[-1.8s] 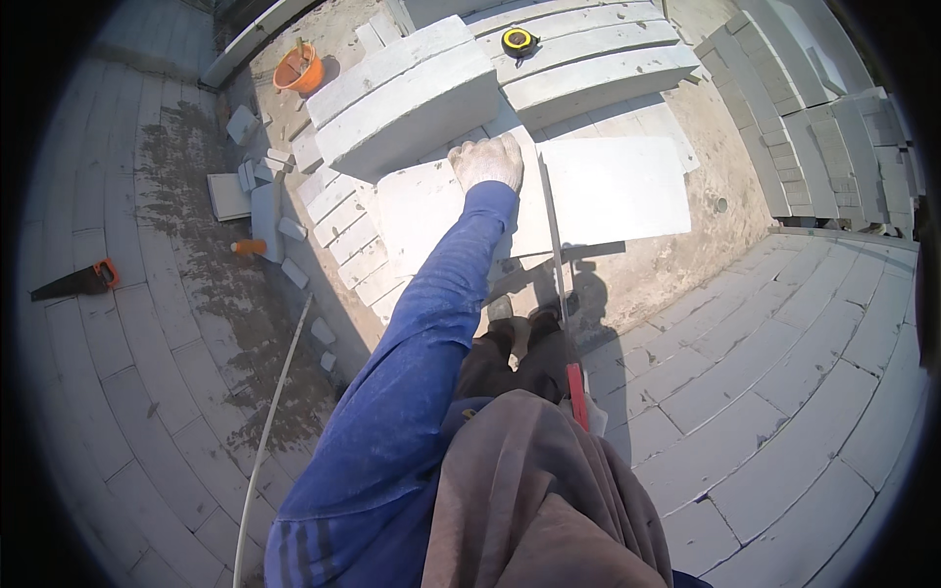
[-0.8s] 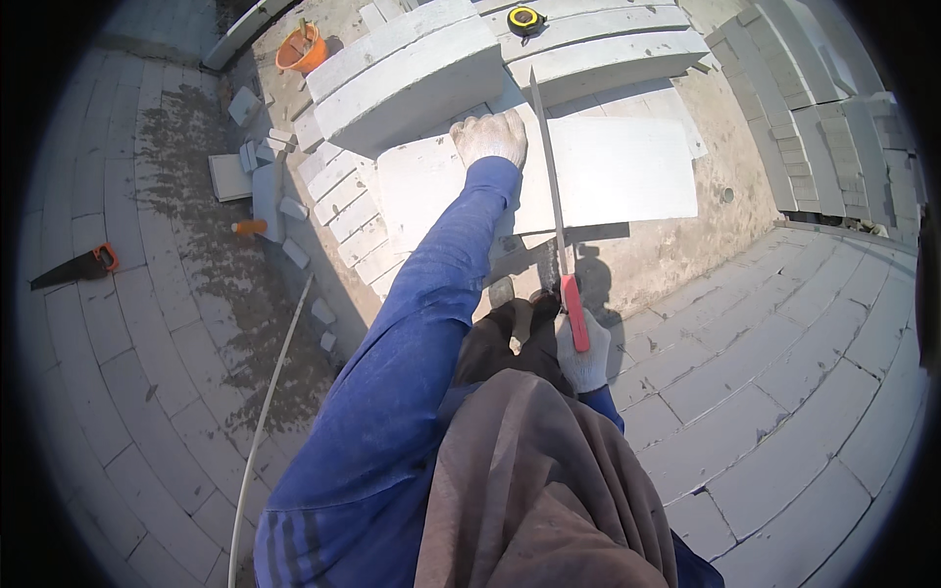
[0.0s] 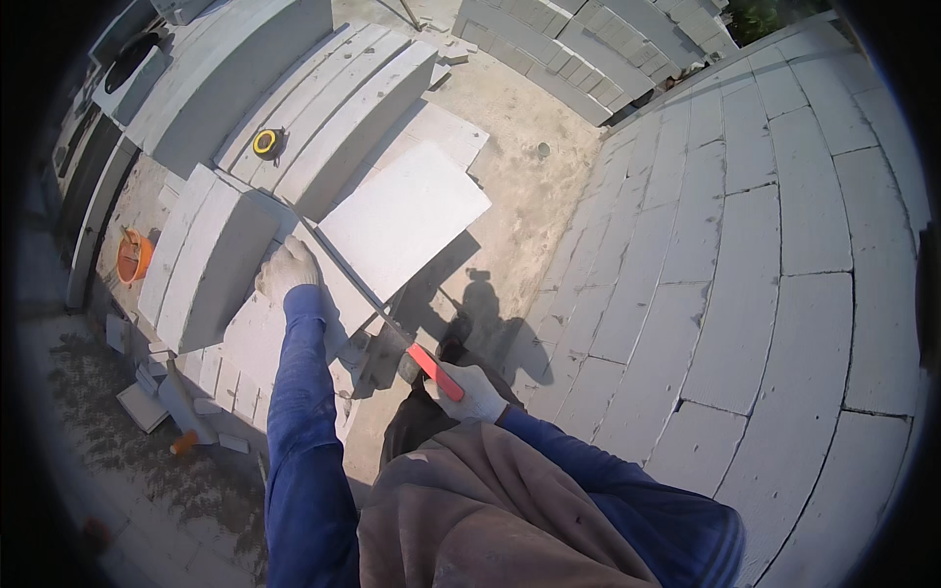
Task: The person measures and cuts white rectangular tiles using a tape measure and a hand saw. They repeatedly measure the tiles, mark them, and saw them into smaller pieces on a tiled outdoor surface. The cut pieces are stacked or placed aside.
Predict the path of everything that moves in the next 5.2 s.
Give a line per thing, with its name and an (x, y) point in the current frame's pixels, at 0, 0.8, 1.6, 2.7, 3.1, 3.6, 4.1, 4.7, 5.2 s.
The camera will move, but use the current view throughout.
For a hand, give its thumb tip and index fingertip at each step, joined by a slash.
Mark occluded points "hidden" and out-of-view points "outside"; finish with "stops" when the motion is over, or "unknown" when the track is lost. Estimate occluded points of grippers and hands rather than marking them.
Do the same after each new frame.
hand saw with red handle: (382, 312) (379, 306) (374, 303) (514, 168) (508, 195) (475, 190) (488, 88) (434, 54) (436, 144)
white rectangular concrete block piece: (282, 323) (276, 327) (279, 321) (296, 315) (303, 326) (298, 359) (296, 333) (265, 302) (254, 316)
white rectangular concrete block piece: (404, 218) (405, 216) (402, 217) (400, 222) (409, 224) (387, 257) (396, 222) (369, 182) (371, 189)
left hand: (293, 239)/(291, 253) (294, 240)/(293, 254) (292, 240)/(293, 252) (242, 381)/(239, 386) (305, 413)/(303, 413) (277, 423)/(281, 427) (232, 402)/(245, 407) (299, 311)/(228, 278) (312, 296)/(254, 265)
right hand: (446, 393)/(442, 385) (437, 394)/(438, 388) (419, 378)/(423, 368) (481, 227)/(500, 224) (483, 211)/(494, 209) (457, 229)/(469, 232) (450, 157)/(477, 161) (404, 115)/(430, 116) (470, 253)/(473, 251)

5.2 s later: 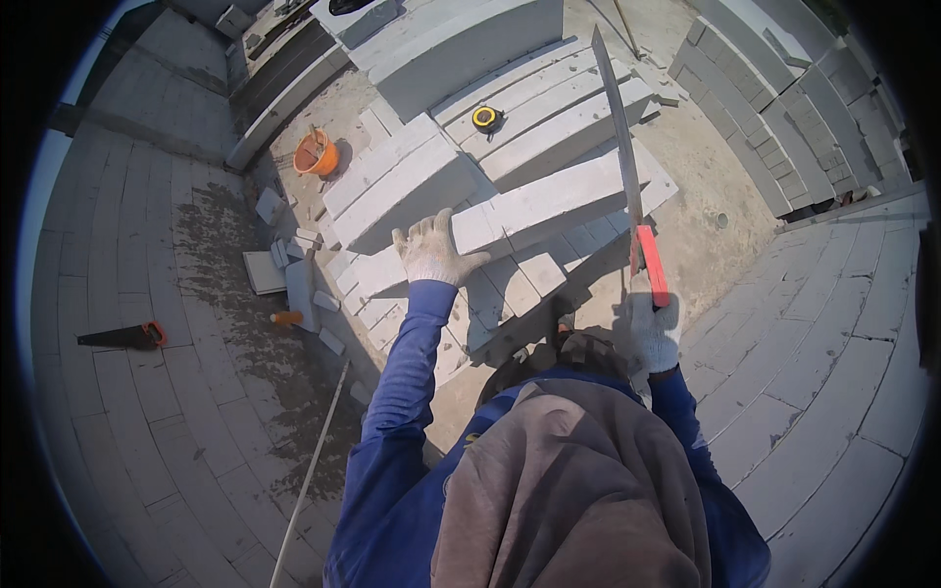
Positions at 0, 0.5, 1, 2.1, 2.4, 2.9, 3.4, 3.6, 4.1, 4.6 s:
hand saw with red handle: (632, 184) (530, 270) (537, 294) (531, 285) (504, 229) (589, 198) (659, 193) (655, 208) (648, 200) (673, 132)
white rectangular concrete block piece: (426, 251) (427, 251) (426, 254) (426, 251) (420, 250) (434, 279) (457, 299) (461, 305) (461, 311) (440, 264)
white rectangular concrete block piece: (566, 197) (576, 193) (576, 195) (576, 195) (572, 191) (571, 222) (594, 252) (592, 265) (584, 274) (575, 212)
left hand: (483, 260)/(444, 212) (499, 247)/(468, 204) (500, 245)/(466, 208) (497, 248)/(465, 204) (496, 249)/(463, 204) (507, 274)/(481, 234) (509, 325)/(511, 299) (518, 340)/(519, 316) (392, 297)/(371, 309) (358, 273)/(359, 276)
right hand: (625, 286)/(628, 285) (561, 373)/(570, 369) (562, 390)/(576, 397) (554, 378)/(562, 381) (536, 347)/(546, 346) (619, 316)/(619, 317) (666, 213)/(672, 221) (650, 235)/(655, 232) (636, 239)/(646, 240) (641, 172)/(654, 182)

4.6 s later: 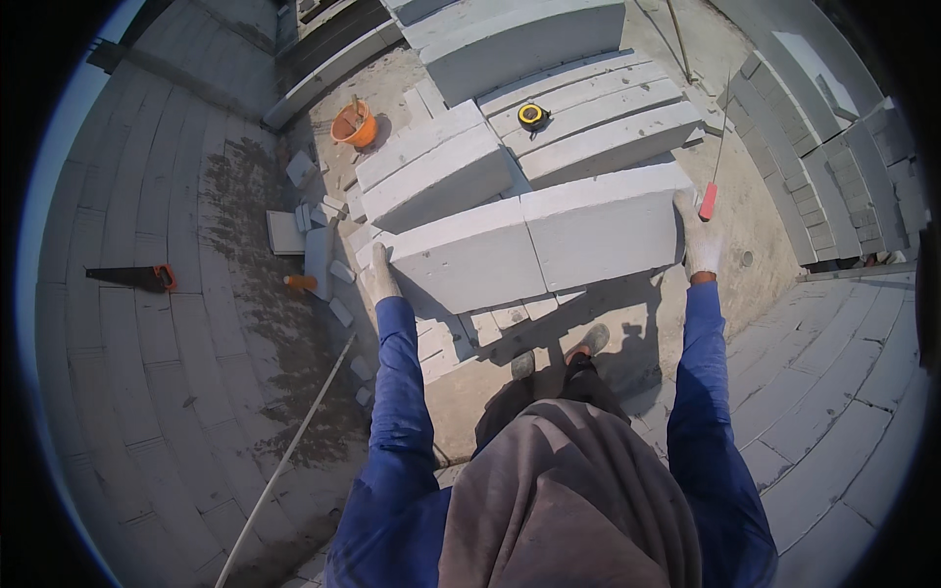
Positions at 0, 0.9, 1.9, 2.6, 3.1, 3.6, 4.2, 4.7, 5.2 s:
hand saw with red handle: (718, 162) (559, 260) (560, 287) (623, 201) (648, 107) (607, 86) stops
white rectangular concrete block piece: (463, 254) (446, 253) (444, 257) (443, 252) (447, 261) (452, 279) (480, 312) (509, 292) (499, 305)
white rectangular concrete block piece: (607, 225) (614, 206) (608, 213) (599, 209) (602, 221) (603, 234) (614, 278) (633, 241) (625, 257)
left hand: (379, 249)/(380, 252) (518, 262)/(495, 206) (517, 257)/(498, 214) (518, 258)/(498, 214) (513, 271)/(496, 226) (519, 290)/(498, 243) (427, 333)/(425, 350) (462, 322)/(452, 326) (445, 320)/(441, 329)
right hand: (679, 197)/(690, 208) (572, 376)/(583, 376) (563, 386)/(572, 386) (608, 347)/(614, 350) (709, 171)/(717, 175) (639, 162)/(650, 159) (655, 234)/(652, 242) (661, 197)/(667, 199) (665, 213)/(655, 228)

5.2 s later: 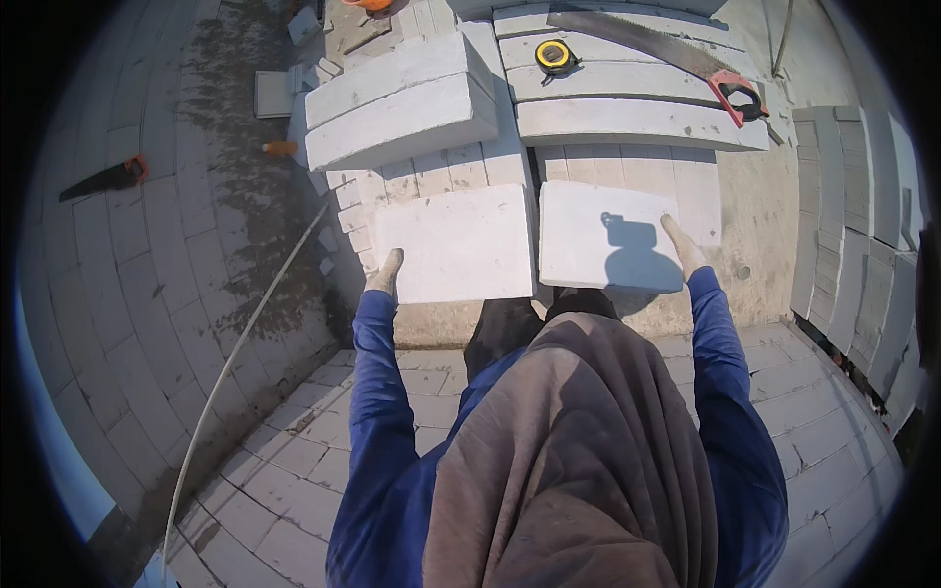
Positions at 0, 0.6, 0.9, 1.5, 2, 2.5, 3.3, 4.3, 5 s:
hand saw with red handle: (672, 53) (672, 53) (672, 53) (672, 53) (672, 53) (678, 65) (730, 188) (723, 196) (742, 136)
white rectangular concrete block piece: (456, 245) (425, 193) (428, 173) (548, 199) stops
white rectangular concrete block piece: (610, 237) (605, 255) (605, 256) (597, 250) (695, 138) (688, 117) (690, 110) (683, 103) (690, 98)
left hand: (395, 251)/(394, 251) (329, 193)/(343, 200) (454, 231)/(426, 165) (609, 279)/(578, 244) (665, 184)/(644, 114) (666, 123)/(686, 77) (680, 127)/(690, 69) (672, 119)/(679, 58) (678, 121)/(684, 59)
right hand: (674, 217)/(658, 220) (663, 258)/(648, 257) (664, 263)/(642, 261) (645, 297)/(621, 292) (717, 177)/(740, 173) (715, 130)/(725, 124) (697, 276)/(696, 286) (704, 280)/(704, 279) (709, 245)/(711, 251)

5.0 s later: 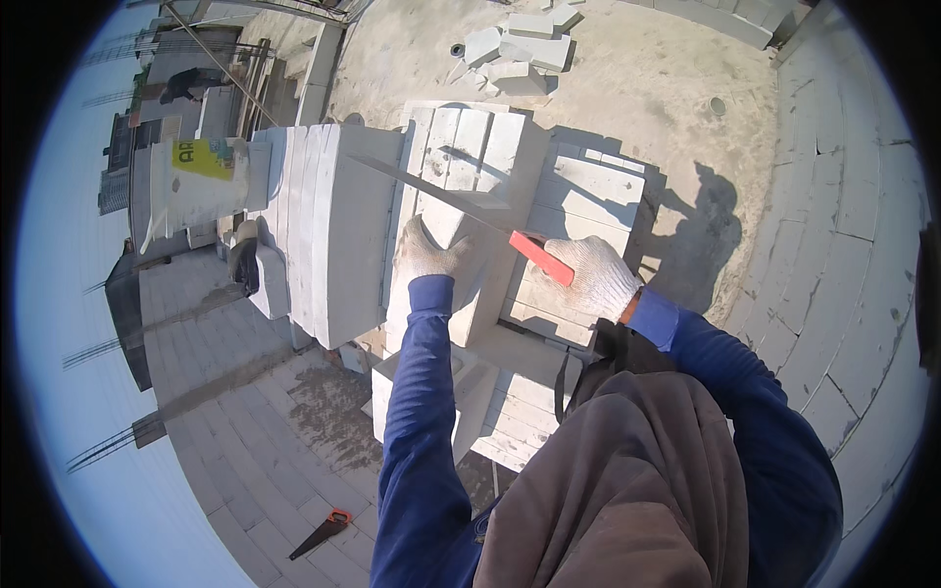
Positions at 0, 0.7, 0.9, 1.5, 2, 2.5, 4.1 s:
hand saw with red handle: (470, 210) (499, 204) (534, 233) (516, 208) (553, 222) (645, 163) (369, 282)
white rectangular concrete block piece: (456, 220) (463, 221) (461, 221) (462, 220) (461, 216) (446, 236) (596, 526)
left hand: (472, 242)/(421, 216) (475, 241)/(426, 217) (476, 243)/(427, 218) (476, 242)/(428, 217) (479, 241)/(431, 218) (465, 261)/(432, 232) (609, 538)/(594, 542)
right hand: (558, 290)/(573, 280) (557, 272)/(573, 263) (563, 276)/(578, 268) (563, 268)/(576, 261) (596, 280)/(606, 276) (692, 249)/(696, 267) (401, 287)/(387, 267)

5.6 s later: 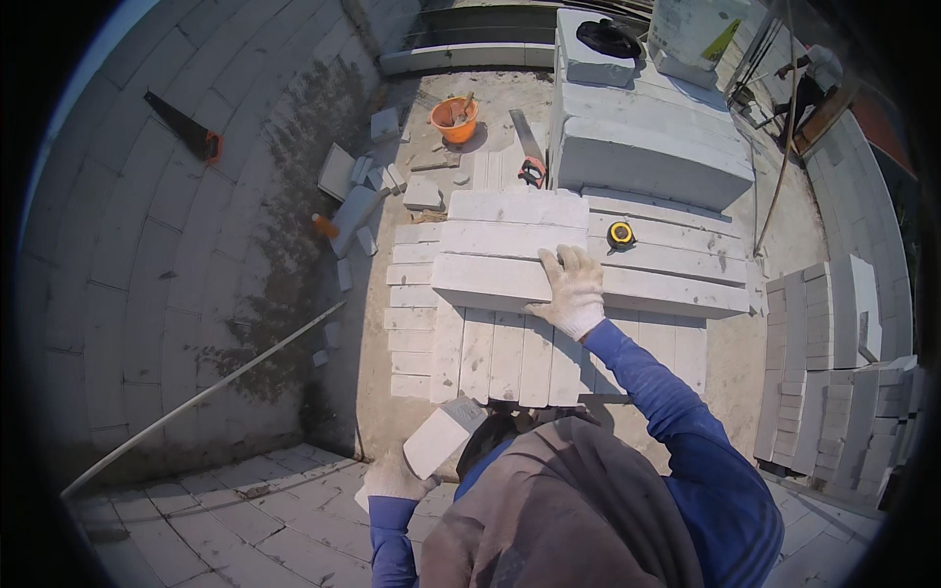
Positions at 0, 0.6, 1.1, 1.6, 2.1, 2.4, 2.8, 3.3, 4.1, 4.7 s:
white rectangular concrete block piece: (507, 279) (506, 283) (506, 283) (507, 282) (534, 304) (523, 326) (522, 335) (516, 341) (329, 340) (279, 297)
white rectangular concrete block piece: (434, 445) (527, 340) (499, 320) (507, 318) (536, 341) (515, 384) (513, 404) (510, 410) hidden hidden
left hand: (436, 478)/(408, 446) (498, 356)/(511, 318) (441, 324)/(402, 297) (409, 272)/(424, 270) (481, 287)/(473, 270) (468, 339)/(463, 306) (447, 325)/(466, 324) (469, 329)/(466, 324) (318, 346)/(334, 302) (274, 282)/(292, 268)
right hand: (535, 307)/(545, 253) (624, 392)/(658, 372) (623, 370)/(633, 359) (602, 279)/(582, 273) (618, 301)/(615, 298) (628, 354)/(611, 339) (612, 374)/(595, 363) (600, 353)/(578, 351) unknown

